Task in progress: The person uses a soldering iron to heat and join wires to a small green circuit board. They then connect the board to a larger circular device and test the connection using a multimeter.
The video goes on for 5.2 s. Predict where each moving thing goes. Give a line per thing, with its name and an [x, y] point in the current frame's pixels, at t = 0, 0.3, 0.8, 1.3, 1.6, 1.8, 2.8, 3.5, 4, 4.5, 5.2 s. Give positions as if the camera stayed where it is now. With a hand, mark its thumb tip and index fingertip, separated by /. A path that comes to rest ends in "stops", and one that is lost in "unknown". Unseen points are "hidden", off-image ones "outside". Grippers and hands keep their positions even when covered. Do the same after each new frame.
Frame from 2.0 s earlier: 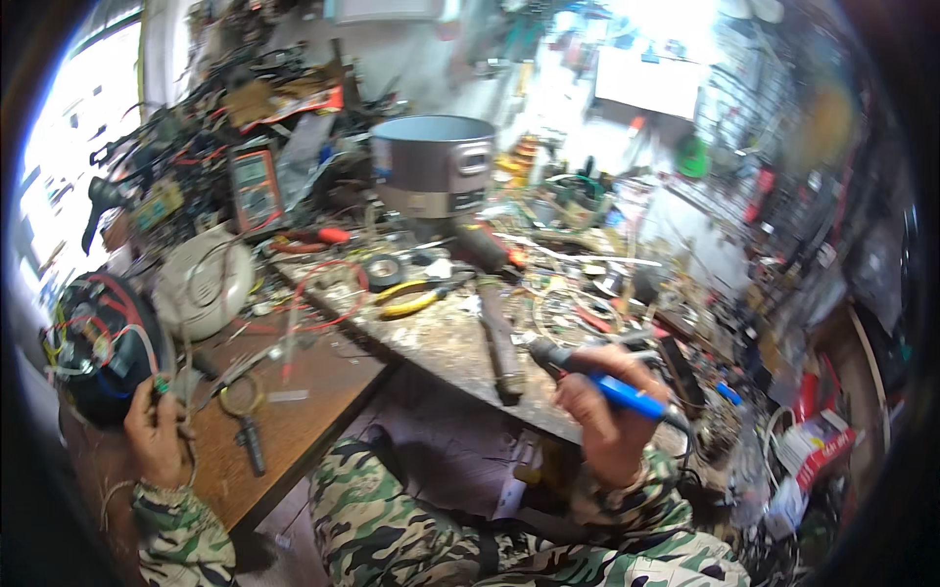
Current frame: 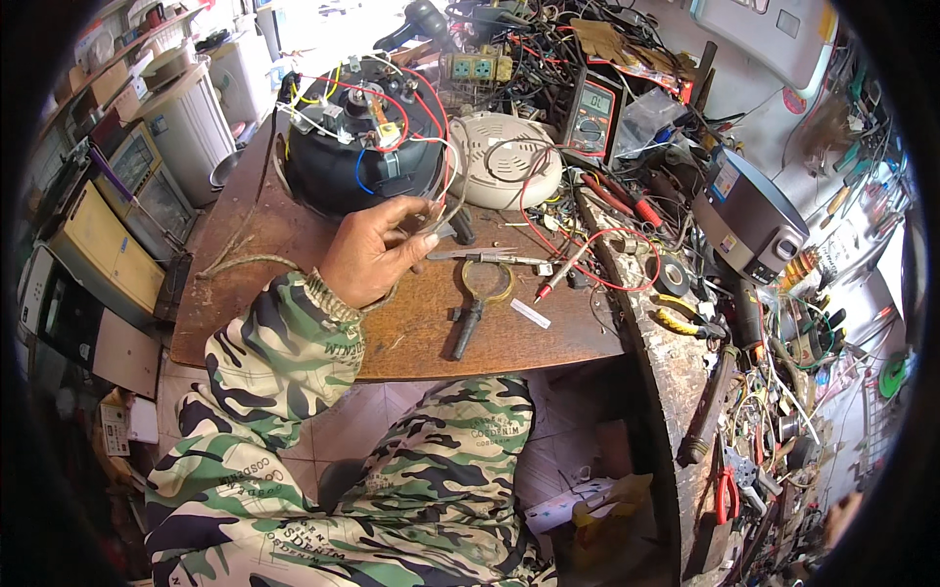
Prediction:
small green and cream circuit board: [427, 227] [423, 224] [454, 225] [443, 226] [444, 226] [444, 228] [426, 226] [424, 227] [429, 224] stops
tiny wire-lead component: hidden hidden hidden [538, 259] [493, 211] [468, 197] [461, 218] [458, 212] [471, 197] [448, 232] [445, 232]
right hand: [840, 486]/[844, 483] [701, 372]/[708, 357] [533, 285]/[539, 280] [534, 275]/[541, 265] [504, 213]/[507, 210] [484, 201]/[489, 200] [472, 216]/[466, 209] [471, 213]/[463, 205] [485, 201]/[477, 194] [463, 235]/[456, 231] [456, 236]/[449, 228]

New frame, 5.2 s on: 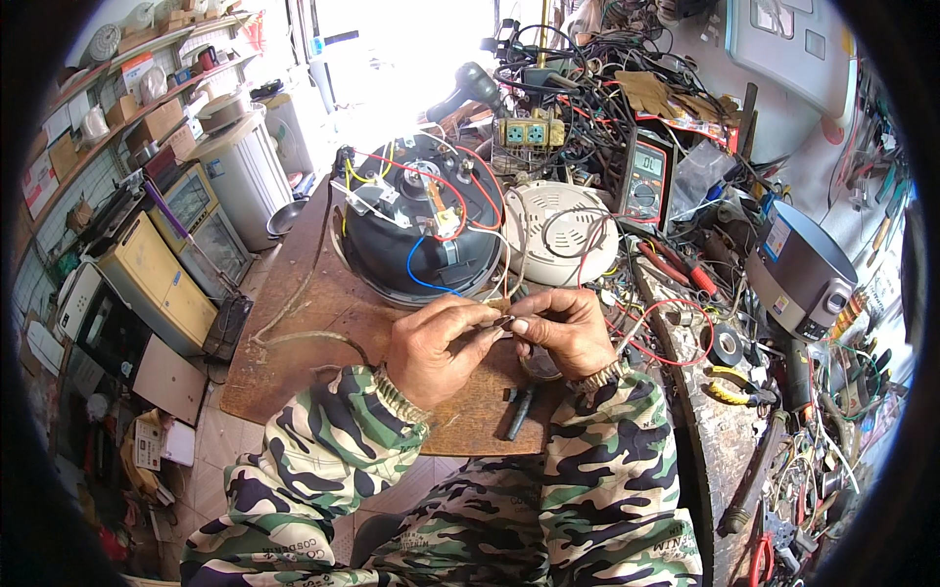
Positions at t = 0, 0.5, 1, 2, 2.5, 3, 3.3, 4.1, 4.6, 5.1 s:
tiny wire-lead component: [505, 318] [505, 323] [505, 324] [534, 302] [535, 303] [534, 298] [524, 303] [517, 306] stops
left hand: [494, 332]/[492, 312] [497, 338]/[497, 317] [496, 330]/[496, 318] [496, 333]/[483, 282] [486, 324]/[486, 292] stops
right hand: [516, 323]/[510, 314] [515, 327]/[512, 325] [514, 329]/[511, 326] [542, 303]/[546, 309] [539, 306]/[543, 305] [549, 300]/[554, 299] [538, 302]/[542, 300] [528, 312]/[531, 307] stops

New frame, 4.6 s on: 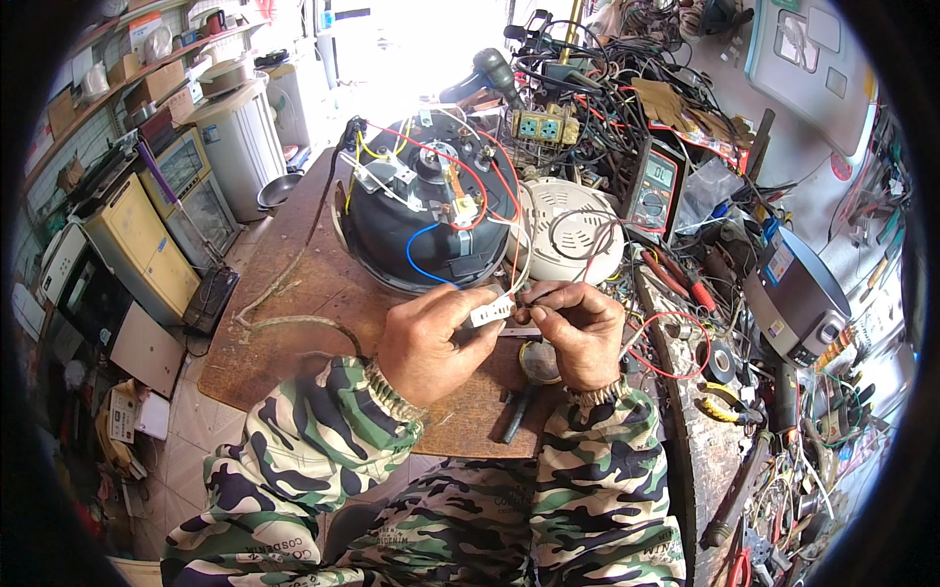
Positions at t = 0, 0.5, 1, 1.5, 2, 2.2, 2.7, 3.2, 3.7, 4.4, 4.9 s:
tiny wire-lead component: [524, 307] [521, 309] [522, 310] [521, 310] [521, 312] [519, 310] [546, 298] hidden hidden hidden hidden
left hand: [494, 322]/[493, 291] [494, 323]/[493, 292] [495, 320]/[493, 291] [492, 318]/[492, 290] [493, 319]/[493, 291] [492, 318]/[493, 290] [497, 319]/[491, 290] [488, 328]/[489, 283] [298, 265]/[314, 271] [220, 144]/[231, 152] [172, 257]/[198, 283]
right hand: [534, 313]/[538, 310] [531, 317]/[535, 314] [529, 318]/[533, 312] [525, 320]/[528, 316] [524, 321]/[528, 318] [522, 321]/[527, 317] [548, 298]/[540, 297] [586, 272]/[569, 287] [597, 268]/[582, 281] [618, 271]/[604, 293] [617, 271]/[599, 288]

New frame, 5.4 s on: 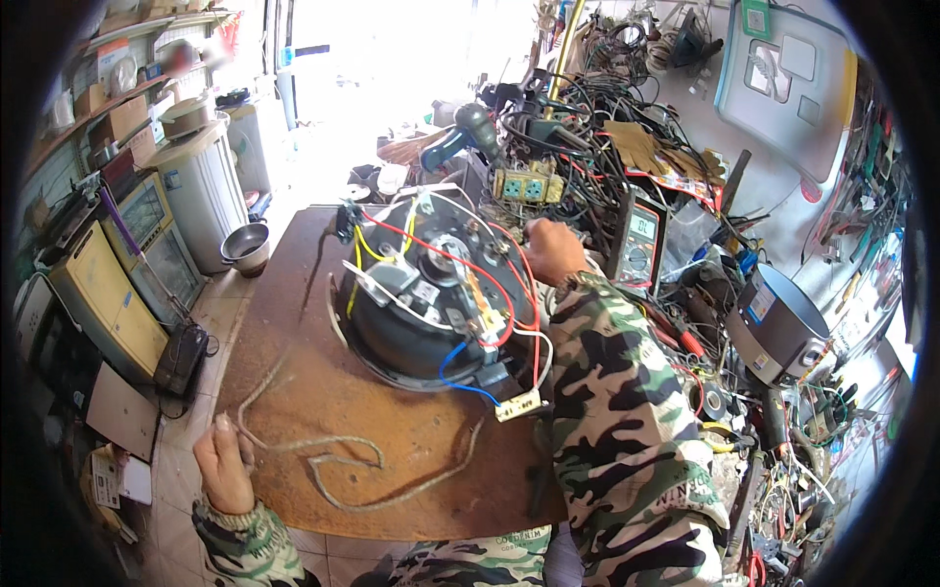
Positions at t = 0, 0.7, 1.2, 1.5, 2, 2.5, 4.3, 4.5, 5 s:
braided power cord: [367, 506] [400, 517] [408, 520] [407, 521] [406, 522] [406, 521] [392, 516] [396, 517] [387, 524]
left hand: [215, 416]/[240, 454] [224, 411]/[244, 447] [224, 402]/[243, 435] [221, 408]/[240, 440] [227, 410]/[241, 444] [228, 413]/[239, 446] [245, 441]/[248, 457] [245, 443]/[249, 461] [235, 443]/[232, 462]
right hand: [506, 248]/[528, 242] [617, 275]/[620, 272] [601, 298]/[619, 294] [604, 282]/[616, 275] [625, 283]/[621, 286] [606, 292]/[607, 284] [540, 208]/[559, 208] [537, 206]/[554, 204] [540, 198]/[550, 195]

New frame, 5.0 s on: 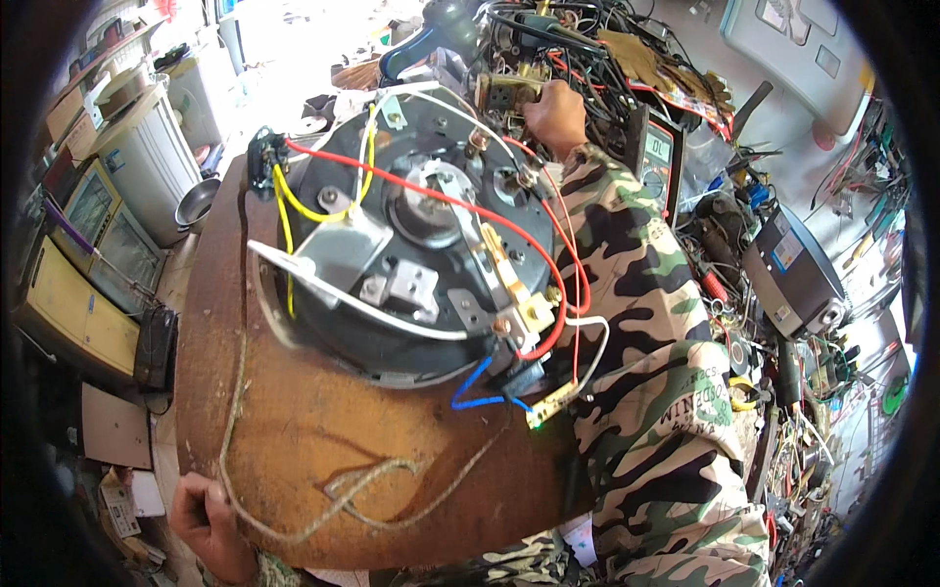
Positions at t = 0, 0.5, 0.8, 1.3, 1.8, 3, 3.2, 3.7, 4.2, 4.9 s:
braided power cord: [397, 524] [448, 468] stops
left hand: [208, 478]/[214, 498] [177, 444]/[196, 469] [191, 457]/[189, 469] [471, 400]/[485, 408] [475, 371]/[487, 382] [473, 365]/[496, 379] [472, 369]/[495, 383] [473, 374]/[499, 382] [474, 373]/[499, 367] [483, 373]/[492, 370]
right hand: [526, 109]/[538, 105] [651, 183]/[647, 184] [650, 254]/[652, 257] [646, 254]/[648, 257] [642, 257]/[642, 257] [598, 284]/[592, 274] stops

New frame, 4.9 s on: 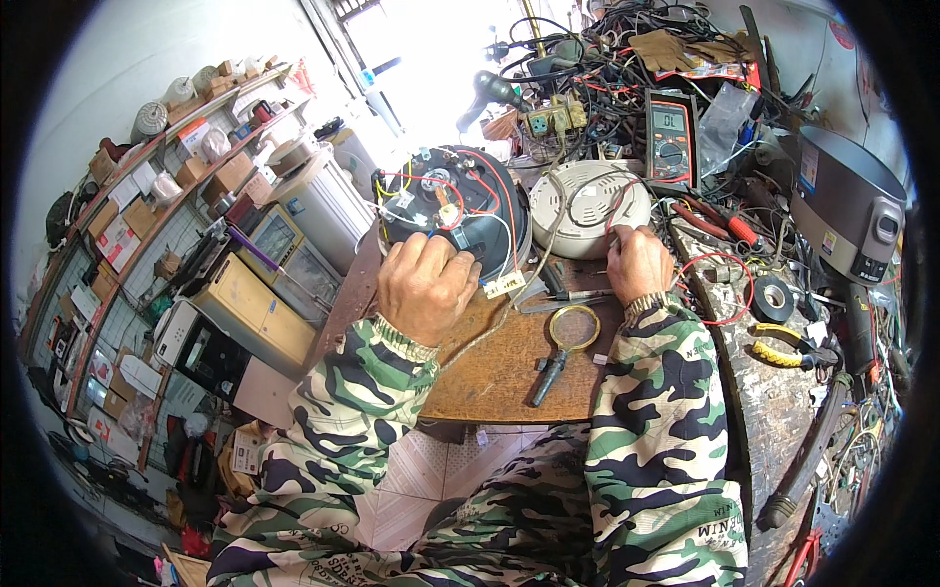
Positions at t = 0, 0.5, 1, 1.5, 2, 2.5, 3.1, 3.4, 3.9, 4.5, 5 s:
braided power cord: [463, 351] [463, 351] [463, 351] [463, 351] [436, 390] [434, 378] [480, 359] stops
left hand: [470, 271]/[465, 263] [471, 270]/[471, 265] [452, 285]/[449, 277] [382, 303]/[374, 298] [393, 359]/[377, 348] [395, 351]/[383, 341] [473, 318]/[459, 308] [492, 306]/[491, 286] [495, 300]/[493, 282] [493, 301]/[491, 279] [493, 290]/[483, 268]
right hand: [618, 246]/[618, 237] [621, 241]/[620, 237] [615, 248]/[616, 233] [619, 218]/[625, 213] [569, 129]/[592, 130] [593, 119]/[621, 120] [618, 217]/[627, 223] [615, 222]/[622, 226] stops

